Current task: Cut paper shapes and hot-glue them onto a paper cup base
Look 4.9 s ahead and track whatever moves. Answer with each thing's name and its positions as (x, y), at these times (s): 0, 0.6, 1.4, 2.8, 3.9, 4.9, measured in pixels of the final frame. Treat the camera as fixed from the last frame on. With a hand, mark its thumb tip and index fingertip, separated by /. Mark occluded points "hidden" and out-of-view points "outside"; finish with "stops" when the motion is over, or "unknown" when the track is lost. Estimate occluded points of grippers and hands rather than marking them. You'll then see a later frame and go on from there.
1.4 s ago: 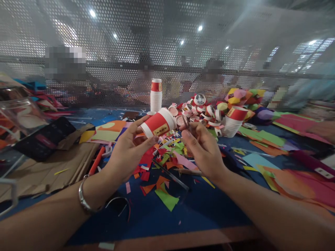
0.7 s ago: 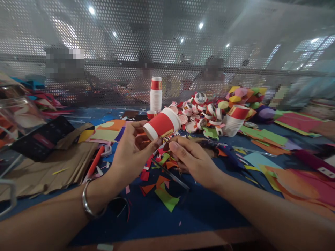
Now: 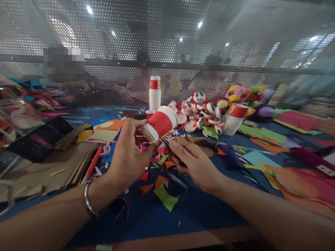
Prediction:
red and white paper cup: (160, 124) (167, 128) stops
left hand: (160, 142)/(149, 126) (165, 145)/(155, 130) (166, 142)/(155, 136) (164, 139)/(158, 132) (164, 141)/(156, 127) (165, 140)/(160, 126)

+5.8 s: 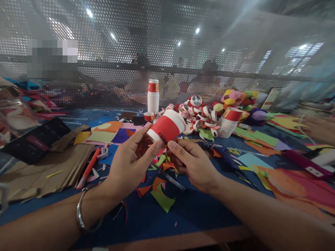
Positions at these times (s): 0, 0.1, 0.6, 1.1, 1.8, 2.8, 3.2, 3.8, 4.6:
left hand: (162, 142)/(160, 128) (162, 142)/(160, 127) (164, 142)/(159, 126) (162, 145)/(158, 124) (156, 136)/(156, 134) (158, 141)/(154, 129) (158, 140)/(154, 128) (159, 140)/(157, 130) (161, 142)/(156, 131)

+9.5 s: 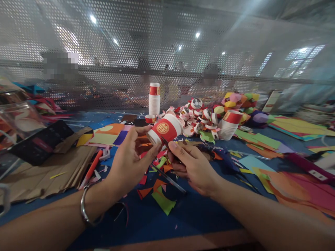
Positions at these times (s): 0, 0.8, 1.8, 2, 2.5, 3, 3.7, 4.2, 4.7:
left hand: (162, 145)/(153, 131) (160, 142)/(154, 130) (167, 150)/(158, 134) (164, 145)/(158, 134) (161, 139)/(162, 136) (162, 141)/(159, 132) (165, 145)/(158, 130) (165, 147)/(158, 132) (167, 148)/(159, 132)

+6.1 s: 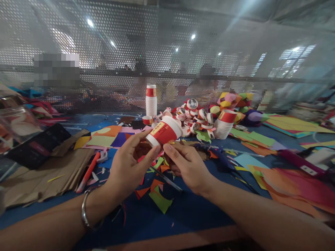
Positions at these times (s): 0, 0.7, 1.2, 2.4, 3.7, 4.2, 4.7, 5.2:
red and white paper cup: (164, 132) (163, 131) (166, 135) (164, 132) (164, 134) (162, 134) (161, 135) (155, 144)
left hand: (161, 147)/(155, 131) (158, 147)/(154, 127) (161, 151)/(156, 130) (161, 146)/(154, 132) (160, 148)/(156, 133) (160, 150)/(149, 136) (161, 150)/(149, 138) (152, 145)/(153, 135)
right hand: (165, 144)/(175, 162) (165, 143)/(173, 161) (164, 143)/(170, 161) (164, 142)/(174, 160) (162, 141)/(170, 157) (163, 141)/(168, 157) (163, 141)/(172, 158) (167, 139)/(167, 153)

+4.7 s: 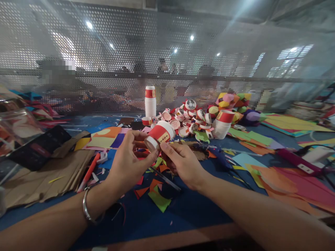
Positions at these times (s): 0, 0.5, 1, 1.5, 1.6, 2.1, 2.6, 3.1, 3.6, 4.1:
red and white paper cup: (160, 136) (154, 144) (154, 145) (157, 149) (158, 150) (151, 143) (149, 143) stops
small metal scissors: (162, 151) (166, 147) (170, 144) (170, 146) (170, 147) (171, 143) (167, 143) (162, 145) (160, 149) (160, 148)
left hand: (159, 150)/(148, 139) (151, 146)/(152, 135) (150, 154)/(153, 134) (160, 159)/(157, 142) (161, 158)/(158, 142) (155, 147)/(152, 134) (155, 151)/(150, 134) (147, 141)/(151, 132) (148, 139)/(152, 131) (150, 145)/(154, 134)
right hand: (161, 141)/(170, 158) (165, 139)/(165, 153) (162, 144)/(167, 153) (158, 152)/(163, 153) (157, 153)/(163, 154) (160, 148)/(164, 153) (161, 149)/(162, 149) (160, 151)/(162, 152) (158, 155)/(164, 161) (160, 151)/(161, 161)

